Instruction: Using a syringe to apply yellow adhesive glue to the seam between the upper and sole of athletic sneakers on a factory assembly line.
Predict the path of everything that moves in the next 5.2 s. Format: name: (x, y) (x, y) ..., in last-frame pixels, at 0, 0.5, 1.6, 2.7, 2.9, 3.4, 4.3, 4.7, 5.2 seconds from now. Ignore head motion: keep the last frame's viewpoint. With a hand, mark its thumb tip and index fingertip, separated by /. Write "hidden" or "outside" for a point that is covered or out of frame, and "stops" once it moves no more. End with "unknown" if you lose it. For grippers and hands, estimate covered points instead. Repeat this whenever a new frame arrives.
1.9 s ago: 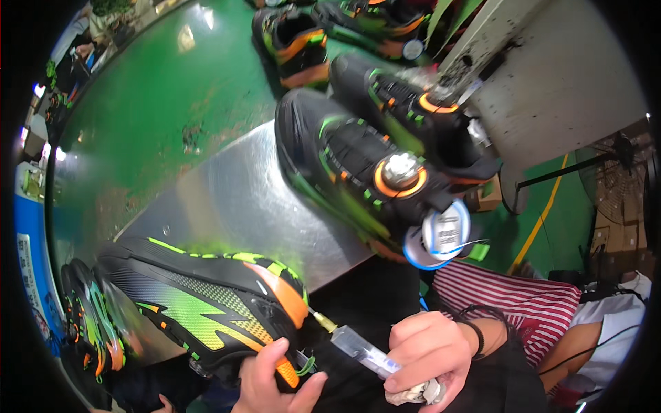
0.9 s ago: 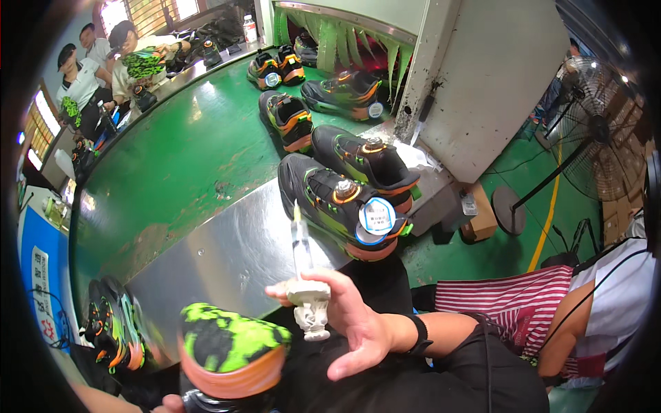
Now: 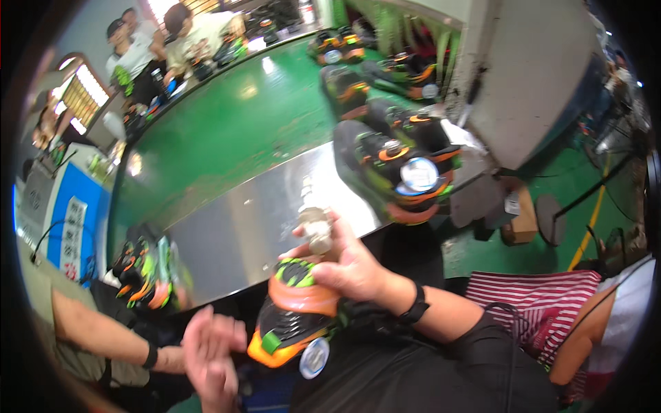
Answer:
glue syringe with cloth-wrapped plunger: (312, 217) (296, 197) (316, 213) (362, 222) (370, 228) (389, 246) (344, 273) (355, 269) (370, 263)
black, green and orange sneaker with round tag: (297, 312) (297, 314) (293, 272) (301, 268) (310, 265) (312, 265) (311, 265) (308, 263) (305, 263)
left hand: (214, 375)/(211, 305) (274, 334)/(261, 263) (297, 283)/(263, 241) (310, 286)/(276, 242) (327, 287)/(284, 240) (332, 289)/(286, 240) (333, 290)/(288, 241) (327, 287)/(287, 239) (318, 286)/(283, 239)
right hand: (312, 273)/(310, 203) (284, 251)/(297, 188) (301, 287)/(321, 203) (371, 256)/(359, 216) (379, 263)/(368, 224) (463, 289)/(396, 246) (404, 301)/(350, 278) (423, 283)/(364, 272) (456, 258)/(380, 263)

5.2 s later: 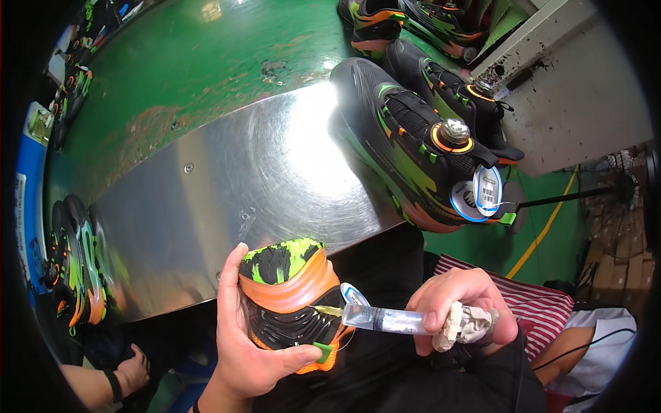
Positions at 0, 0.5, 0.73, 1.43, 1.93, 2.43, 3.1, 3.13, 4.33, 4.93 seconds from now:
glue syringe with cloth-wrapped plunger: (407, 322) (410, 296) (409, 292) (407, 293) (413, 298) (393, 303) (477, 327) (482, 325) (517, 214) (505, 225)
black, green and orange sneaker with round tag: (291, 301) (292, 303) (292, 302) (297, 304) (256, 342) (276, 360) (274, 357) (274, 358) (365, 20) (365, 20)
black, green and orange sneaker with round tag: (413, 145) (413, 145) (413, 145) (413, 145) (413, 145) (413, 145) (413, 145) (413, 145) (413, 145) (311, 171)
left hand: (325, 354)/(246, 245) (321, 354)/(244, 245) (321, 356)/(240, 246) (316, 352)/(236, 245) (204, 377)/(146, 289) (239, 396)/(235, 386) (206, 332)/(206, 328) (182, 321)/(182, 317) (428, 231)/(490, 167) (273, 212)/(299, 150)
right hand: (530, 341)/(421, 322) (522, 286)/(419, 291) (507, 279)/(416, 285) (493, 289)/(405, 287) (418, 379)/(420, 325) (391, 377)/(401, 334) (445, 390)/(484, 364) (450, 389)/(491, 362) (497, 281)/(525, 228) (479, 277)/(508, 231)

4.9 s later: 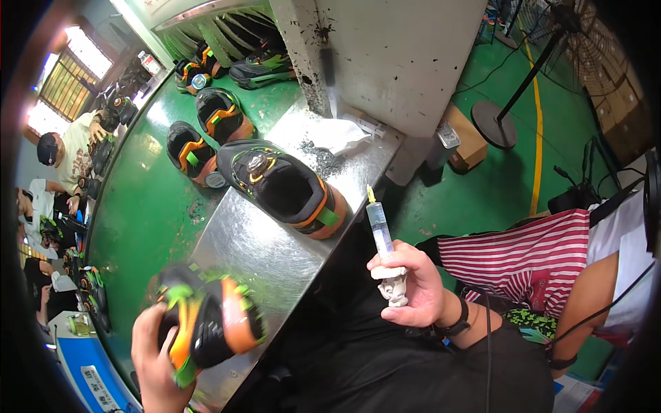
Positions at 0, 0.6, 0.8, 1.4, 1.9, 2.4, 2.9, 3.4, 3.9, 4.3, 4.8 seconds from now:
glue syringe with cloth-wrapped plunger: (384, 250) (393, 231) (391, 228) (407, 233) (414, 243) (307, 353) (274, 321) (256, 317) stops
black, green and orange sneaker with round tag: (205, 318) (187, 334) stops
black, green and orange sneaker: (281, 188) (281, 188) (281, 188) (281, 188) (246, 203) (239, 402) (279, 387) (259, 379) (259, 380) (259, 370) (256, 366)
left hand: (196, 349)/(179, 327) (169, 365)/(153, 320) (153, 343)/(117, 288) (273, 251)/(280, 206) (253, 282)/(220, 220) outside/(201, 393) (326, 411)/(266, 393) outside/(225, 345) (279, 407)/(225, 350) (275, 393)/(217, 346) (273, 384)/(220, 341)
right hand: (381, 314)/(382, 260) (400, 306)/(400, 238) (398, 307)/(399, 236) (406, 309)/(412, 243) (411, 319)/(419, 248) outside/(301, 360) (291, 379)/(274, 302) (269, 365)/(254, 296) (269, 368)/(250, 302) (268, 362)/(253, 298) (272, 379)/(251, 296)

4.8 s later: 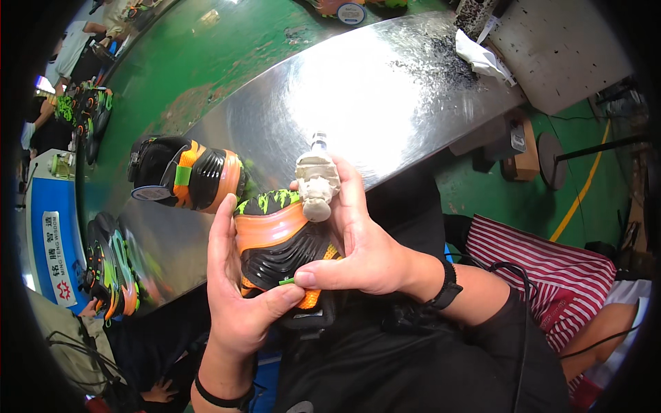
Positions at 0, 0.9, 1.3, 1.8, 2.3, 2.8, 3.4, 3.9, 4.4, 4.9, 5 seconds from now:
glue syringe with cloth-wrapped plunger: (318, 176) (437, 139) (445, 123) (456, 166) (395, 313) (343, 298) (324, 289) (334, 291) (348, 297) (372, 311) (378, 311)
black, green and orange sneaker: (284, 251) (280, 265) (279, 267) (320, 261) (330, 259) (334, 259) (342, 258) (342, 259) (339, 259) (334, 262) (331, 262)
left hand: (307, 290)/(237, 196) (280, 300)/(234, 210) (284, 305)/(229, 214) (341, 301)/(259, 214) (354, 304)/(264, 211) (361, 302)/(268, 210) (369, 304)/(277, 209) (372, 305)/(278, 210) (366, 305)/(274, 212) (361, 307)/(271, 215) (358, 308)/(272, 216)
right hand: (300, 281)/(322, 149) (425, 197)/(429, 146) (435, 160)/(442, 126) (485, 250)/(464, 164) (578, 366)/(423, 327) outside/(350, 302) outside/(331, 291) outside/(346, 299) outside/(358, 306) outside/(380, 324) outside/(382, 324)

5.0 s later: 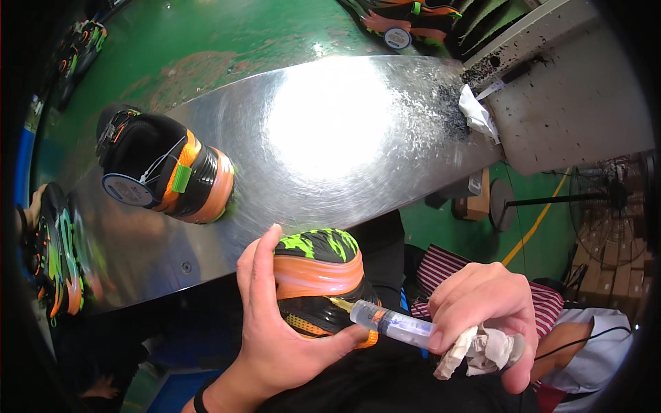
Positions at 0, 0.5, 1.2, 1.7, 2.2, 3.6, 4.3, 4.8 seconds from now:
glue syringe with cloth-wrapped plunger: (423, 332) (434, 319) (418, 283) (411, 265) (407, 254) (437, 225) (415, 208) (408, 220)
black, green and orange sneaker: (320, 285) (310, 287) (307, 289) (306, 286) (305, 288) outside (331, 10) (331, 10)
left hand: (361, 332)/(275, 232) (346, 332)/(262, 232) (350, 334)/(250, 224) (353, 333)/(240, 225) (354, 331)/(233, 222) outside (158, 114)/(182, 8) (152, 188)/(171, 126)
right hand: (523, 400)/(430, 342) (530, 363)/(442, 325) (502, 270)/(419, 269) (478, 245)/(414, 252) (467, 244)/(407, 240) (477, 257)/(435, 225) (426, 268)/(420, 210) (374, 272)/(405, 229)

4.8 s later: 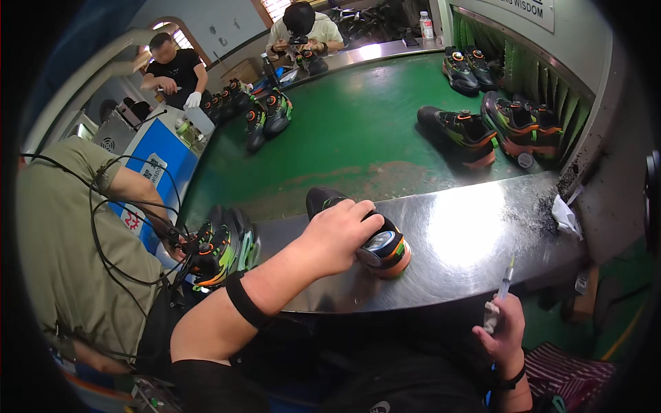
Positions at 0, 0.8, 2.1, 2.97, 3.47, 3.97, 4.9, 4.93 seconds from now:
glue syringe with cloth-wrapped plunger: (501, 296) (493, 299) (468, 283) (472, 279) (474, 284) (469, 282) (513, 274) (517, 272)
black, green and orange sneaker with round tag: (364, 235) (419, 330) (428, 324) (438, 320) (440, 320) (430, 316) (425, 322) (424, 323)
left hand: (356, 247)/(380, 218) (404, 377)/(406, 331) (438, 341)/(410, 282) (442, 329)/(417, 279) (449, 330)/(424, 278) (426, 319)/(409, 275) (429, 337)/(401, 279) (428, 339)/(400, 280)
right hand: (472, 330)/(497, 301) (463, 359)/(494, 284) (445, 317)/(467, 271) (444, 335)/(474, 265) (446, 340)/(478, 267) (445, 329)/(473, 268) (492, 309)/(512, 262) (496, 306)/(515, 261)

